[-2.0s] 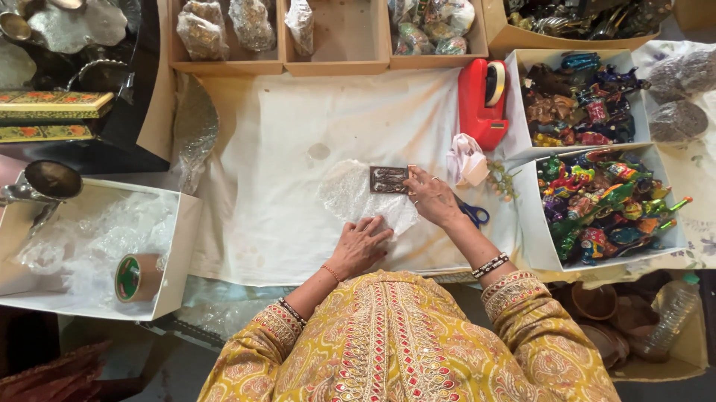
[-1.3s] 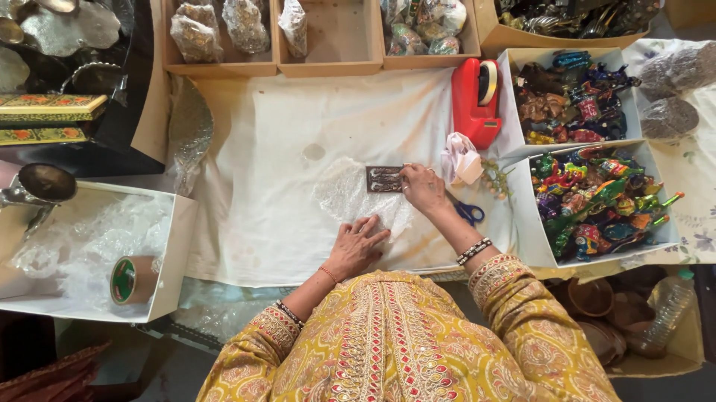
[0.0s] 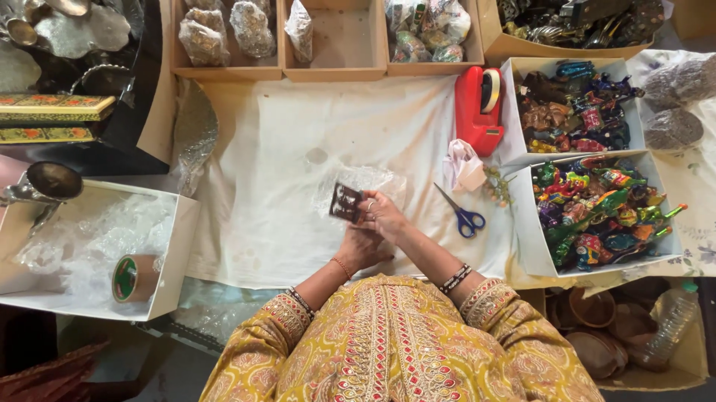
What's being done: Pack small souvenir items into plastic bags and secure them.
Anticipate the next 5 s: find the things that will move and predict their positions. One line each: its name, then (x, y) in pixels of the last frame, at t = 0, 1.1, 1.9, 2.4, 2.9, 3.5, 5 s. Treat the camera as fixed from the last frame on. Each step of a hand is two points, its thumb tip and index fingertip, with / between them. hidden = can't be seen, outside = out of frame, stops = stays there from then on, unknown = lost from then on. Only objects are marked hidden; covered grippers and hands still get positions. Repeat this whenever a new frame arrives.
dark rectangular souvenir plaque: (348, 203) (394, 182) (367, 209) stops
clear bubble wrap sheet: (368, 189) (355, 198) (360, 200) (368, 198) (360, 204) (357, 201) (372, 195)
left hand: (391, 259)/(378, 234) (401, 260)/(398, 222) (383, 267)/(382, 249) (340, 184)/(325, 159) (314, 183)/(309, 185) (359, 241)/(362, 233) (375, 190)/(371, 158)
right hand: (359, 203)/(359, 196) (411, 198)/(421, 183) (387, 235)/(380, 225) (374, 233)/(373, 205) (379, 234)/(375, 209) (380, 227)/(380, 210) (382, 221)/(378, 209)

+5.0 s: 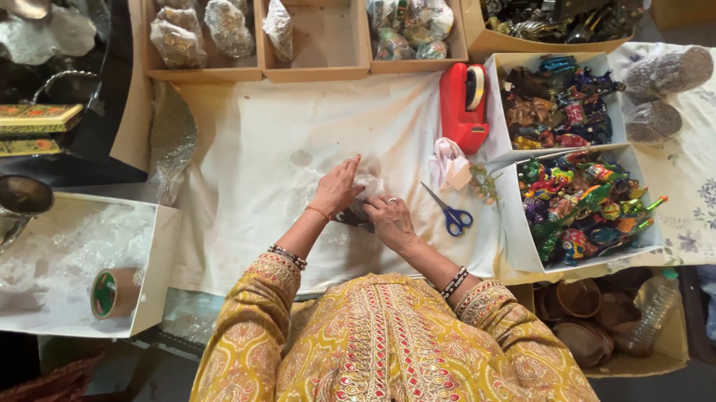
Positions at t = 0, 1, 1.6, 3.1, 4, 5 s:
clear bubble wrap sheet: (358, 192) (335, 212) (331, 210) (345, 210) (348, 208) (329, 205)
left hand: (361, 187)/(356, 155) (353, 227)/(359, 220) (351, 236)/(351, 231) (335, 201)/(336, 201) (354, 217)/(357, 215) (355, 221)/(355, 214)
right hand: (370, 218)/(365, 206) (374, 218)/(367, 212) (381, 239)/(365, 211) (364, 223)/(368, 213) (379, 216)/(380, 201) (360, 225)/(360, 210)

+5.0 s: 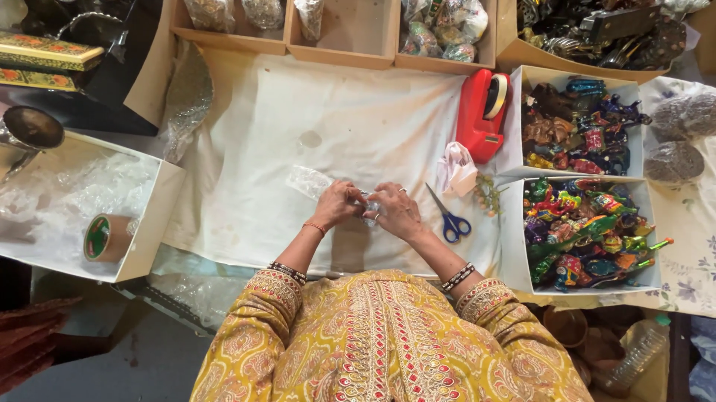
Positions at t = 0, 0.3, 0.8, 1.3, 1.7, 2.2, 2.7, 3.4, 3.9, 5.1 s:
clear bubble wrap sheet: (339, 191) (336, 189) (341, 188) (343, 193) (345, 191) (347, 196) (350, 196) (347, 192) (343, 191) (366, 188)
left hand: (362, 211)/(363, 204) (361, 213)/(364, 207) (362, 209)/(362, 199) (352, 226)/(351, 216) (348, 206)/(356, 198) (345, 202)/(344, 204) (348, 201)/(352, 196) (346, 210)/(343, 208) (355, 231)/(357, 214) (360, 225)/(362, 216)
right hand: (367, 216)/(369, 200) (366, 219)/(371, 205) (369, 227)/(367, 217) (364, 226)/(362, 217) (364, 228)/(362, 217) (364, 229)/(360, 204) (364, 233)/(359, 211) (363, 232)/(361, 207) (367, 224)/(359, 206) (370, 215)/(365, 204)

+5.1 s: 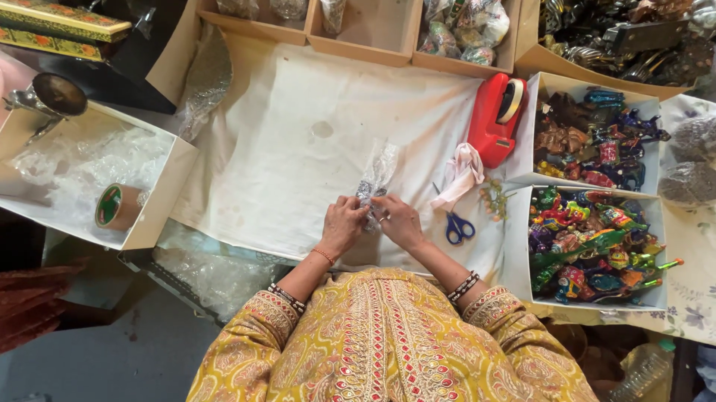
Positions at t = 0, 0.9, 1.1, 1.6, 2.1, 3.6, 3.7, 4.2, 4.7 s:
right hand: (375, 211)/(371, 199) (369, 218)/(362, 206) (376, 217)/(362, 206) (373, 220)/(364, 208) (376, 215)/(360, 204) (375, 220)/(367, 209) (377, 219)/(372, 213) (509, 134)/(510, 131) (499, 129)/(501, 135)

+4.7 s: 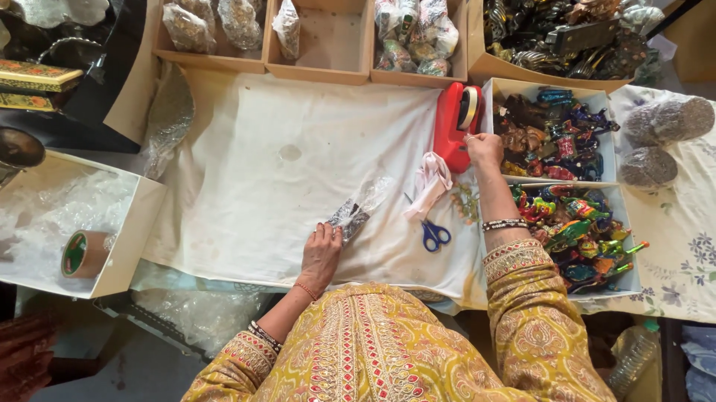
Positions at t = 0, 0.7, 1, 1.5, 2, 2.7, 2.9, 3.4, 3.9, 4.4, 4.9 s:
left hand: (332, 241)/(336, 226) (332, 242)/(335, 229) (331, 242)/(336, 230) (333, 242)/(338, 230) (335, 242)/(338, 231) (335, 241)/(338, 232) (335, 241)/(337, 234) (337, 238)/(338, 229) (320, 237)/(317, 218) (324, 231)/(326, 219) (328, 231)/(326, 218)
right hand: (465, 137)/(468, 142) (462, 158)/(461, 161) (464, 159)/(464, 163) (421, 180)/(421, 176) (343, 222)/(350, 227) (352, 231)/(365, 228) (356, 235)/(367, 231) (357, 242)/(345, 230) stops

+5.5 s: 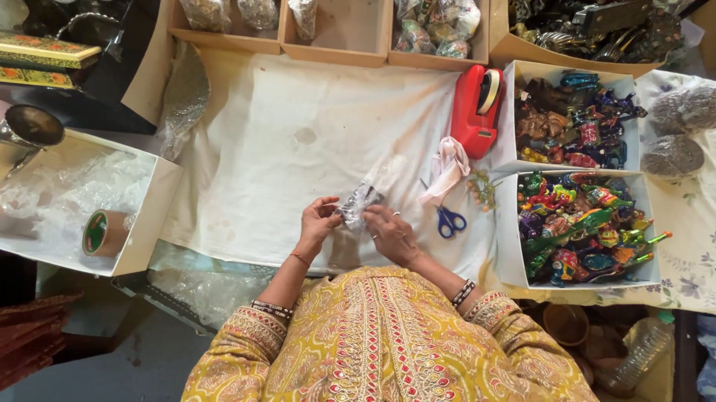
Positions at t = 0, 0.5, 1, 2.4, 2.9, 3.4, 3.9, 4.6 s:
left hand: (341, 217)/(339, 200) (354, 214)/(347, 200) (354, 216)/(353, 205) stops
right hand: (368, 228)/(362, 217) (361, 215)/(362, 214) (364, 216)/(364, 219) (484, 126)/(487, 131) (488, 130)/(487, 136) (484, 144)/(486, 142) (480, 144)/(481, 146) (482, 155)/(485, 155)

